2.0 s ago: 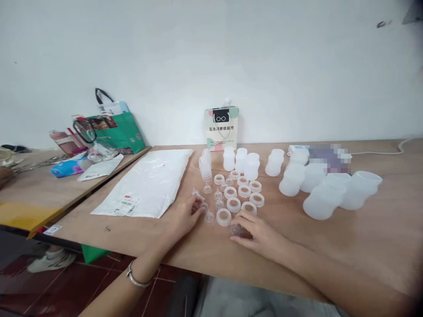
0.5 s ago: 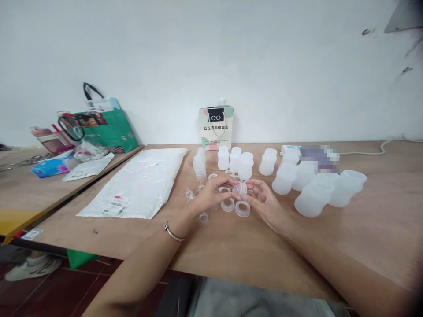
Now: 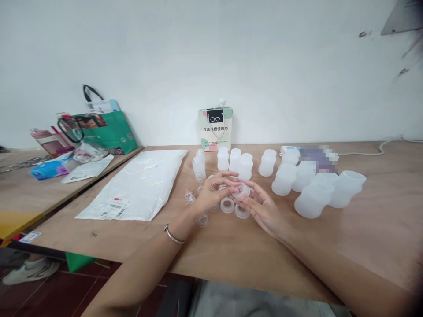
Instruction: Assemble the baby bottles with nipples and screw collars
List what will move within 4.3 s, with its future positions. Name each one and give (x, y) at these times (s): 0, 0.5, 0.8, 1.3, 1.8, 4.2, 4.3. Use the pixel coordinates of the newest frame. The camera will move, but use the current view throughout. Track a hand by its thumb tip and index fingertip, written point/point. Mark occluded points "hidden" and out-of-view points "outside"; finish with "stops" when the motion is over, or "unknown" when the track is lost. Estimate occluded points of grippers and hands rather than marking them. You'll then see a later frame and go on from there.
clear silicone nipple: (242, 191) (242, 195) (241, 199) (239, 202) (238, 196) (233, 180) (232, 179)
translucent screw collar: (241, 191) (242, 196) (241, 200) (239, 203) (238, 197) (234, 181) (234, 179)
frosted baby bottle: (313, 198) (313, 198) (313, 198) (313, 198) (313, 198) (315, 196) (294, 187)
left hand: (238, 190)/(239, 187) (239, 197)/(242, 197) (234, 196)/(236, 201) (227, 198)/(230, 202) (229, 187)/(236, 186) (236, 191)/(235, 174) (235, 190)/(233, 171)
right hand: (241, 195)/(238, 181) (236, 205)/(239, 188) (237, 206)/(238, 194) (237, 210)/(235, 196) (237, 205)/(233, 188) (301, 204)/(323, 192) (285, 197)/(294, 178)

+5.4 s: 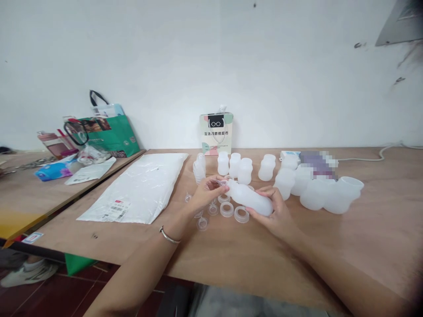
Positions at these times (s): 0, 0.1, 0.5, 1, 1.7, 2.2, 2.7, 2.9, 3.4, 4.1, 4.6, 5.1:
clear silicone nipple: (224, 183) (224, 183) (224, 183) (225, 182) (225, 180) (234, 170) (233, 175) (230, 177) (234, 181) (237, 183) (242, 186) (235, 185)
translucent screw collar: (231, 188) (230, 187) (227, 189) (232, 188) (231, 186) (238, 179) (236, 183) (234, 184) (237, 188) (240, 191) (243, 193) (237, 193)
frosted baby bottle: (251, 199) (250, 200) (246, 201) (250, 209) (247, 202) (246, 199) (245, 203) (243, 201) (244, 209) (245, 216) (243, 212) (242, 212)
clear bottle cap: hidden hidden hidden hidden hidden hidden hidden hidden hidden hidden (200, 162) (225, 170)
left hand: (231, 187)/(228, 185) (230, 184)/(227, 187) (230, 183)/(227, 191) (229, 188)/(235, 182) (232, 185)/(234, 184) (227, 180)/(229, 170) (226, 180)/(230, 171) (232, 191)/(232, 181) (239, 187)/(236, 186) (237, 189)/(248, 185) (202, 167)/(197, 159) (227, 178)/(223, 157)
right hand: (248, 208)/(260, 196) (248, 209)/(259, 197) (247, 210)/(255, 201) (250, 201)/(241, 203) (245, 205)/(245, 197) (250, 201)/(242, 189) (250, 209)/(243, 193) (247, 208)/(243, 192) (240, 213)/(242, 195) (242, 214)/(235, 206) (238, 216)/(239, 194) (235, 219)/(236, 196)

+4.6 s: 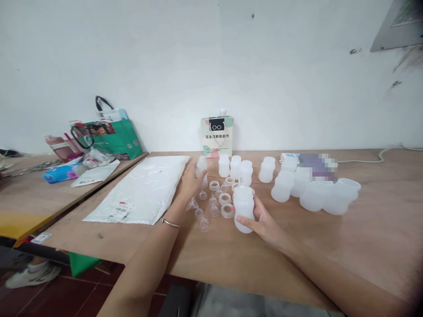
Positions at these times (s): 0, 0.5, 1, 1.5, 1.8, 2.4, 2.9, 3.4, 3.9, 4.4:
translucent screw collar: (243, 194) (238, 194) (245, 193) (244, 194) (246, 192) (170, 140) (189, 155) stops
frosted baby bottle: (244, 212) (243, 213) (248, 217) (247, 217) (248, 212) (181, 146) (191, 165) stops
clear bottle cap: (202, 164) (226, 171) (241, 185) (241, 188) (245, 186) (166, 138) (188, 152) stops
translucent screw collar: (241, 216) (241, 216) (241, 216) (241, 216) (241, 216) (241, 216) (241, 216) (241, 216) (245, 200) (240, 192)
left hand: (204, 170)/(199, 162) (227, 179)/(224, 159) (242, 193)/(243, 178) (242, 196)/(243, 178) (247, 205)/(240, 174) (188, 151)/(179, 145) (195, 163)/(189, 160) (187, 154)/(182, 150) (218, 194)/(217, 195) (215, 211)/(219, 207)
right hand: (238, 216)/(240, 195) (236, 219)/(237, 197) (239, 216)/(239, 195) (240, 217)/(238, 196) (240, 215)/(243, 195) (246, 211)/(253, 191) (247, 205)/(251, 191) (249, 200)/(249, 194) (246, 204)/(245, 207) (246, 193)/(241, 187)

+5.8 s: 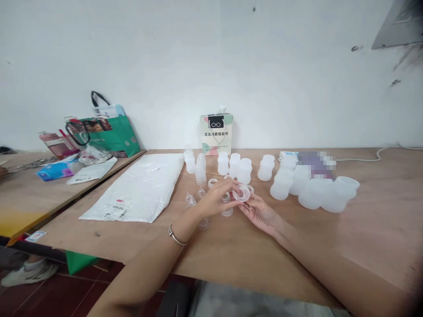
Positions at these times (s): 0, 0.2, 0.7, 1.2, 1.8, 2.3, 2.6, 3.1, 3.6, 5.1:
translucent screw collar: (241, 193) (241, 195) (240, 202) (242, 200) (241, 198) (238, 195) (237, 195) (242, 193) (244, 191) (230, 178)
clear silicone nipple: (238, 191) (240, 194) (240, 202) (242, 199) (241, 197) (238, 194) (238, 194) (242, 190) (244, 188) (229, 177)
frosted baby bottle: (282, 184) (282, 184) (282, 184) (282, 184) (282, 184) (282, 184) (282, 184) (282, 184) (282, 184) (260, 187)
left hand: (242, 205)/(240, 193) (243, 207)/(245, 184) (246, 209)/(243, 196) (251, 205)/(242, 196) (247, 201)/(240, 194) (245, 203)/(239, 191) (242, 206)/(242, 192) (247, 202)/(245, 192) (247, 199)/(251, 185) (237, 184)/(238, 177)
right hand: (242, 198)/(241, 188) (240, 202)/(238, 192) (239, 207)/(238, 199) (240, 204)/(240, 199) (240, 203)/(238, 197) (246, 194)/(245, 195) (246, 195)/(244, 195) (275, 177)/(276, 171) (251, 198)/(246, 184) (253, 194)/(260, 178)

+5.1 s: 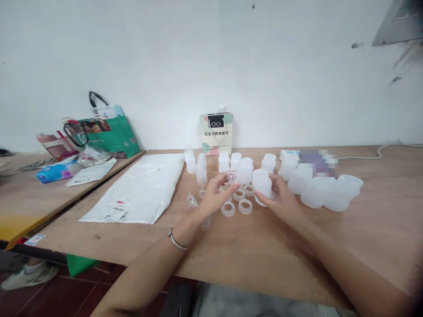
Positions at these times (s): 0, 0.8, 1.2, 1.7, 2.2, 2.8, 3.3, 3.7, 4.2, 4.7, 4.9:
translucent screw collar: (232, 178) (235, 184) (241, 179) (239, 179) (239, 187) (244, 178) (245, 177) (243, 182) (237, 184) (239, 188) (239, 187)
clear silicone nipple: (231, 177) (229, 181) (235, 173) (233, 173) (234, 182) (239, 170) (241, 168) (238, 174) (230, 178) (233, 180) (234, 179)
frosted baby bottle: (262, 187) (253, 194) (256, 192) (254, 193) (256, 209) (255, 198) (255, 195) (253, 199) (250, 202) (252, 207) (253, 205)
clear bottle cap: hidden hidden hidden hidden hidden hidden hidden (202, 160) (213, 163) (232, 177) (234, 178)
left hand: (240, 184)/(240, 177) (242, 191)/(240, 183) (236, 187)/(227, 164) (236, 185)/(231, 171) (240, 192)/(243, 185) (219, 170)/(223, 163) (199, 165)/(196, 160) (203, 168)/(200, 160) (205, 161)/(205, 154) (232, 181)/(233, 170) (233, 181)/(233, 171)
right hand: (256, 193)/(263, 177) (250, 202)/(249, 181) (249, 200)/(251, 178) (248, 201)/(251, 180) (253, 202)/(247, 197) (254, 193)/(247, 189) (253, 191)/(249, 187) (250, 196)/(247, 190) (247, 203)/(244, 192) (247, 206)/(247, 197) (247, 205)/(250, 198)

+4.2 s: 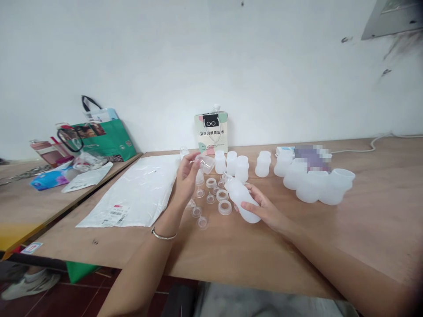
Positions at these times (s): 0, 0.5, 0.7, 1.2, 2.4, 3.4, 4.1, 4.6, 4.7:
translucent screw collar: (231, 183) (232, 187) (233, 186) (232, 181) (178, 160) stops
frosted baby bottle: (244, 201) (246, 205) (247, 203) (243, 198) (181, 169) stops
clear bottle cap: (206, 164) (225, 177) (226, 178) (227, 174) (176, 157) stops
translucent screw collar: (239, 206) (239, 206) (239, 206) (239, 206) (239, 206) (238, 197) (237, 187) (237, 190) (238, 190)
clear silicone nipple: (211, 198) (211, 198) (211, 198) (211, 198) (211, 198) (211, 196) (218, 176) (231, 187) (234, 187)
left hand: (199, 162)/(199, 154) (226, 180)/(227, 169) (227, 181)/(227, 171) (233, 186)/(228, 163) (186, 167)/(170, 156) (216, 197)/(218, 191) (220, 178)/(221, 175) (235, 191)/(235, 188) (236, 193)/(236, 188)
right hand: (242, 202)/(239, 191) (241, 204)/(242, 195) (242, 203)/(245, 196) (239, 200)/(242, 191) (241, 194)/(243, 186) (240, 200)/(241, 202) (245, 186)/(237, 184) stops

